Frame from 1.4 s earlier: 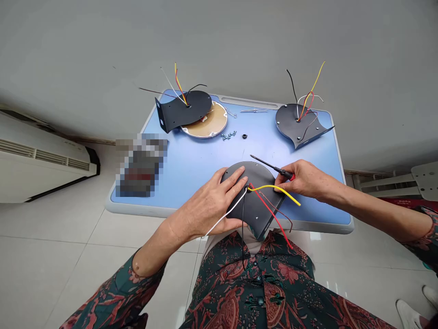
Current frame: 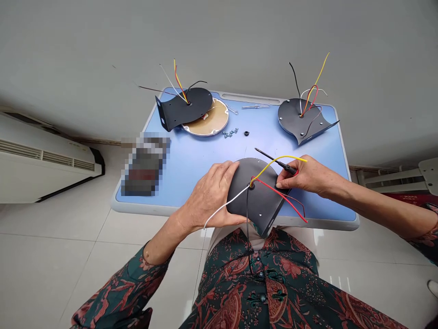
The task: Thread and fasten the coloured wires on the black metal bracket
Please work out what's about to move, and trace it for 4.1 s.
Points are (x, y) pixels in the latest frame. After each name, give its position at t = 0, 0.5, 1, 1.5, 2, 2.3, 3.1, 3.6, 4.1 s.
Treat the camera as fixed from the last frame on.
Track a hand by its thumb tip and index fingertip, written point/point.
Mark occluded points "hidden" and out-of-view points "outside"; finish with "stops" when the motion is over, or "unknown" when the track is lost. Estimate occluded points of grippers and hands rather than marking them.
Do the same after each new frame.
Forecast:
red-handled screwdriver: (280, 164) (280, 164) (279, 163) (281, 162) (283, 161) (282, 159) (291, 144) (277, 150) (277, 154)
left hand: (251, 221)/(243, 161) (250, 223)/(242, 163) (249, 220)/(242, 162) (237, 227)/(223, 161) (234, 211)/(222, 160) (232, 207)/(220, 158) (230, 203)/(227, 163) (230, 202)/(228, 164) (230, 201)/(230, 165)
right hand: (279, 186)/(279, 186) (280, 187)/(282, 187) (279, 186)/(286, 184) (279, 187)/(285, 181) (274, 185)/(276, 175) (275, 181)/(275, 174) (279, 160)/(281, 161) (283, 157)/(287, 158) (280, 170)/(284, 172)

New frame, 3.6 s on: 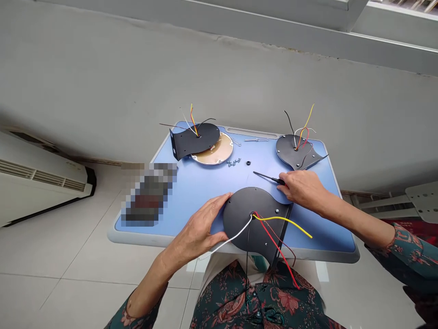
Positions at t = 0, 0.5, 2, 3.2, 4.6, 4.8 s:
left hand: (233, 232)/(232, 194) (232, 231)/(234, 195) (233, 235)/(235, 199) (234, 237)/(237, 200) (252, 242)/(228, 211) (251, 244)/(224, 219)
right hand: (281, 186)/(285, 187) (280, 200)/(283, 202) (291, 221)/(297, 234) (284, 224)/(288, 244) (283, 219)/(296, 233) (282, 221)/(293, 235)

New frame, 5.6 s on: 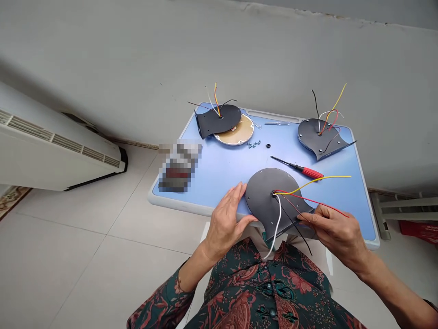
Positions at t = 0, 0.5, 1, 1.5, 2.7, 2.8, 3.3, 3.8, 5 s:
left hand: (258, 215)/(243, 182) (255, 216)/(246, 192) (268, 223)/(248, 200) (258, 224)/(250, 176) (262, 219)/(253, 186) (262, 219)/(254, 187) (260, 217)/(254, 188) (254, 213)/(253, 207) (255, 215)/(254, 212)
right hand: (306, 215)/(299, 218) (300, 224)/(298, 227) (289, 229)/(288, 237) (288, 232)/(288, 238) (284, 230)/(284, 241) (282, 231)/(282, 243) (279, 230)/(276, 239) (298, 243)/(299, 232) (303, 242)/(300, 255)

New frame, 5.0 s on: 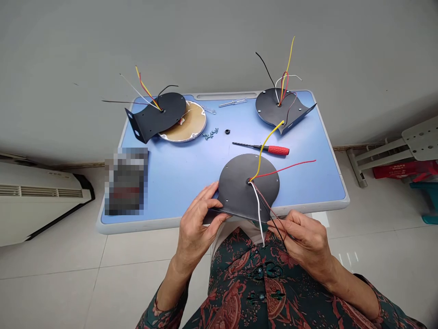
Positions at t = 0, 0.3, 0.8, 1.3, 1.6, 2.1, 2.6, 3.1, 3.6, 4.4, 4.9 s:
left hand: (226, 210)/(222, 208) (226, 210)/(222, 208) (228, 211)/(223, 208) (227, 209)/(223, 208) (226, 208)/(223, 208) (229, 213)/(223, 202) (241, 218)/(243, 212) (238, 213)/(218, 178) (238, 210)/(224, 179) (232, 205)/(222, 177) (233, 205)/(226, 179)
right hand: (277, 223)/(276, 236) (277, 222)/(278, 236) (279, 222)/(282, 242) (277, 225)/(274, 235) (276, 226)/(278, 239) (276, 226)/(270, 229) (277, 224)/(273, 230) (277, 224)/(272, 230) (273, 226)/(267, 216) (270, 225)/(268, 229) (271, 225)/(262, 221)

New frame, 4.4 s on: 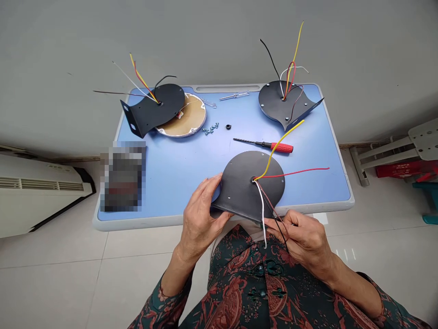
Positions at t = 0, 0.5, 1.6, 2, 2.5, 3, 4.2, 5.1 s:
left hand: (233, 204)/(223, 176) (234, 203)/(227, 178) (232, 203)/(228, 181) (231, 204)/(228, 180) (231, 206)/(228, 181) (238, 212)/(228, 180) (232, 207)/(228, 181) (237, 208)/(230, 177)
right hand: (271, 226)/(269, 229) (272, 226)/(263, 221) (273, 229)/(262, 220) (285, 221)/(276, 207) (290, 197)/(289, 179) (286, 196)/(285, 178) (284, 197)/(280, 179) (282, 198)/(281, 178)

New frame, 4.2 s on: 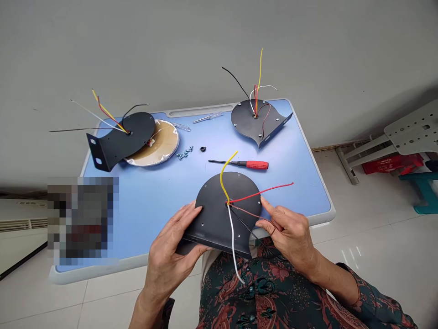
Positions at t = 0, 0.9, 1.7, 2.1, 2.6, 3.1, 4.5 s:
left hand: (209, 235)/(200, 209) (214, 237)/(201, 205) (212, 238)/(203, 208) (216, 240)/(203, 210) (255, 274)/(246, 224) (258, 264)/(257, 217) (263, 257)/(262, 220)
right hand: (260, 219)/(256, 199) (261, 218)/(257, 198) (261, 220)/(260, 200) (259, 219)/(259, 201) (268, 217)/(266, 200) (284, 203)/(283, 203) (258, 202)/(260, 200)

